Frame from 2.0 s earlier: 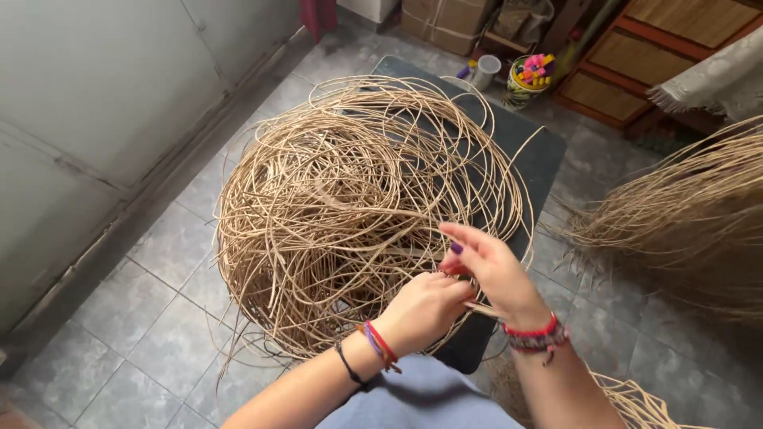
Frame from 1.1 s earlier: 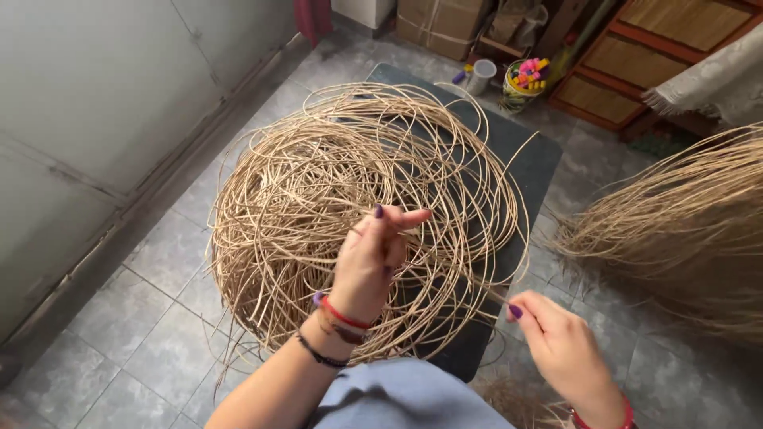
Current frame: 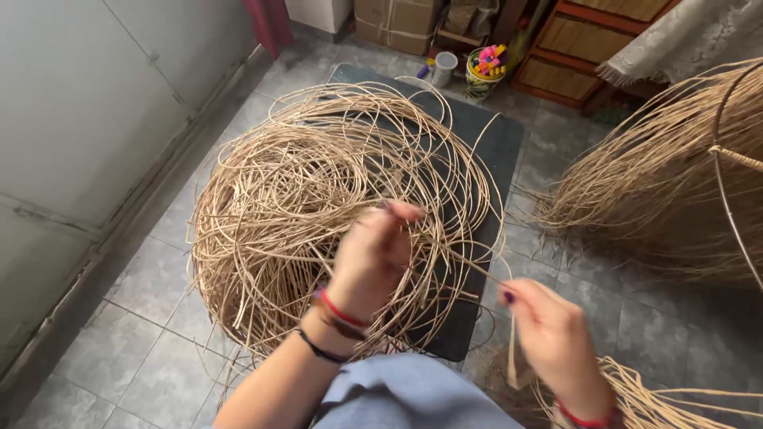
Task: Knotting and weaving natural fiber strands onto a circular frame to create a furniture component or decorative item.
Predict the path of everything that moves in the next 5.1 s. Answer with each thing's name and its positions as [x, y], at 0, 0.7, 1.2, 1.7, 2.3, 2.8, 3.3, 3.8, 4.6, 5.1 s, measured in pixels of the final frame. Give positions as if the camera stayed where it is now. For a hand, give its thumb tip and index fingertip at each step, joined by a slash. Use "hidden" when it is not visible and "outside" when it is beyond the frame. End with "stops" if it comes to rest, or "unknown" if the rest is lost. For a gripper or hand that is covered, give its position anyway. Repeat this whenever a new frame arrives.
single tan fiber strand: [483, 272] [505, 300] [515, 316] [518, 355] outside outside outside outside outside outside
left hand: [397, 216]/[420, 225] [471, 266]/[488, 282] [434, 245]/[449, 258] [483, 311]/[498, 332] [487, 380]/[488, 398] outside outside outside outside outside
right hand: [512, 299]/[496, 299] [520, 315]/[510, 313] [553, 355]/[539, 357] [538, 397]/[529, 389] outside outside outside outside outside outside

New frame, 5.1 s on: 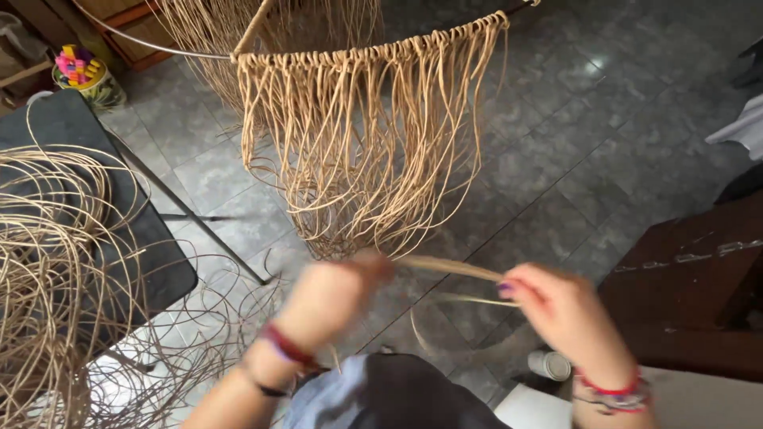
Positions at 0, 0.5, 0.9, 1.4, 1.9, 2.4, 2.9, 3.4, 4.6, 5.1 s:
single tan fiber strand: [451, 267] [458, 228] [458, 215] [502, 177] [506, 149] [555, 22] [509, 46] [533, 36] [526, 24] [506, 18]
circular metal frame with wrapped spokes and knotted fringe: [352, 55] [352, 55] [352, 55] [352, 55] [352, 55] [352, 55] [458, 63] outside stops
left hand: [370, 281]/[388, 276] [389, 244]/[401, 242] [442, 219]/[436, 217] [498, 188]/[486, 186] [476, 173]/[470, 179] [609, 62]/[604, 67] [525, 72]/[487, 49] [563, 67]/[557, 64] [572, 14]/[564, 18] [538, 22]/[538, 23]
right hand: [507, 288]/[503, 292] [498, 240]/[495, 244] [474, 208]/[473, 208] [510, 168]/[524, 173] [548, 135]/[547, 140] outside [513, 29]/[507, 38] [563, 53]/[531, 70] [548, 59]/[543, 70] [541, 55]/[534, 54]

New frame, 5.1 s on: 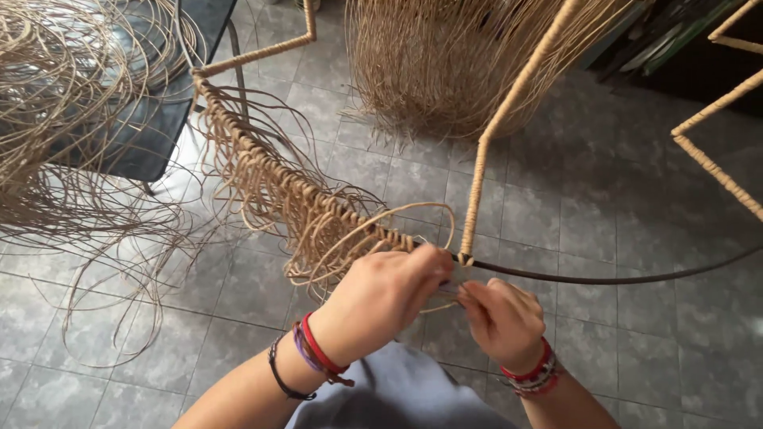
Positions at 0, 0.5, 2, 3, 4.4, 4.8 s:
single tan fiber strand: [448, 238] [410, 294] [404, 271] [405, 284] [400, 302] [396, 285]
left hand: [438, 279]/[438, 278] [374, 301]/[379, 284] [294, 248]/[309, 226] [332, 271]/[340, 237] [359, 314]/[401, 302] [309, 179]/[333, 246]
right hand: [465, 301]/[468, 292] [431, 300]/[419, 299] [424, 284]/[410, 285] [422, 284]/[409, 282] [423, 313]/[425, 288] [418, 304]/[410, 296]

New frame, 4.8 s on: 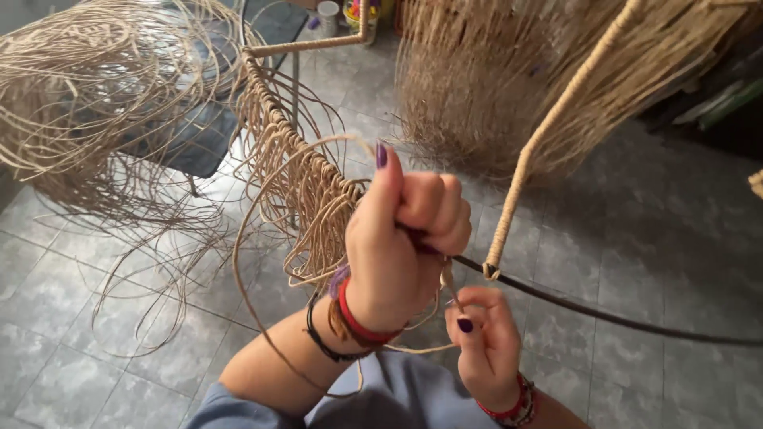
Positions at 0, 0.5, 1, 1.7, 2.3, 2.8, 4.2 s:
single tan fiber strand: [451, 286] [445, 277] [458, 284] [427, 291] [435, 237] [414, 211] hidden
circular metal frame with wrapped spokes and knotted fringe: [358, 193] [358, 193] [358, 193] [389, 232] [387, 193] [384, 168] [344, 133]
left hand: [389, 149]/[398, 227] [353, 107]/[377, 172] [356, 299]/[387, 321] [407, 370]/[400, 370] [417, 269]/[456, 248] [368, 239]/[385, 227] [360, 240]/[360, 183]
right hand: [464, 317]/[454, 307] [457, 324]/[442, 331] [453, 324]/[442, 321] [458, 272]/[483, 285] [455, 236]/[483, 254] [472, 237]/[481, 212] [433, 244]/[460, 218]

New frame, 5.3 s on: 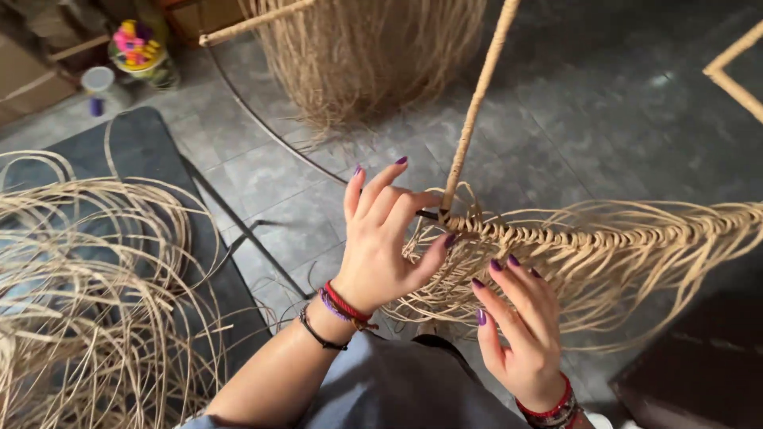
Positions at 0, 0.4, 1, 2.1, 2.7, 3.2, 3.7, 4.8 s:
circular metal frame with wrapped spokes and knotted fringe: [536, 236] [539, 232] [537, 218] [601, 223] [591, 214] [573, 215] [580, 212] [545, 221]
left hand: [446, 235]/[437, 207] [452, 228]/[431, 204] [461, 218]/[445, 196] [503, 232]/[529, 227] [494, 224]/[519, 221] [469, 221]/[496, 217] [514, 230]/[535, 218] [497, 225]/[516, 223]
right hand: [486, 311]/[476, 286] [485, 313]/[474, 289] [490, 298]/[478, 273] [520, 300]/[550, 254] [517, 292]/[551, 239] [515, 292]/[548, 239] [520, 289]/[545, 241] [515, 296]/[537, 245]

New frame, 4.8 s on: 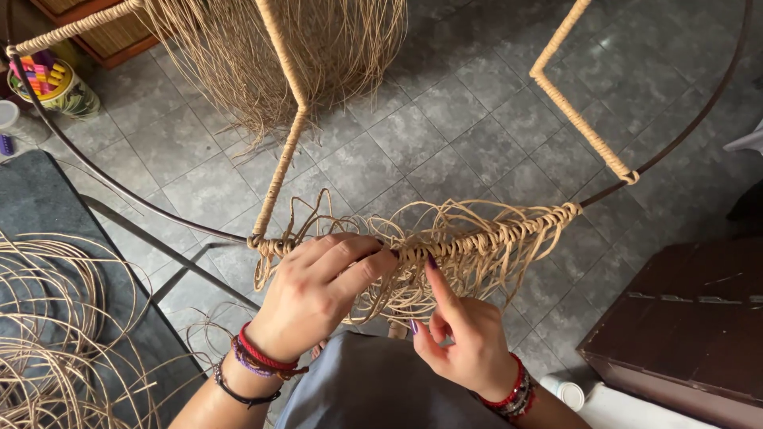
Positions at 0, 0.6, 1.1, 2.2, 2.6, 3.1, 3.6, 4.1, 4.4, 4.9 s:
circular metal frame with wrapped spokes and knotted fringe: [417, 253] [410, 255] [409, 247] [402, 247] [386, 236] [380, 232] [380, 230] [381, 226] [376, 223] [355, 228]
left hand: [366, 265]/[391, 257] [359, 266]/[381, 261] [398, 270]/[426, 253] [376, 266]/[410, 255] [429, 268]/[451, 246] [409, 261]/[434, 245] [400, 253]/[427, 242] [401, 250]/[423, 239] [398, 251]/[418, 238] [367, 256]/[395, 235]
right hand: [418, 321]/[428, 269] [426, 318]/[444, 268] [422, 319]/[433, 269] [435, 316]/[463, 261] [438, 310]/[454, 262] [439, 305]/[460, 250] [451, 301]/[479, 244] [459, 294]/[486, 240] [454, 293]/[479, 237] [441, 301]/[457, 241]

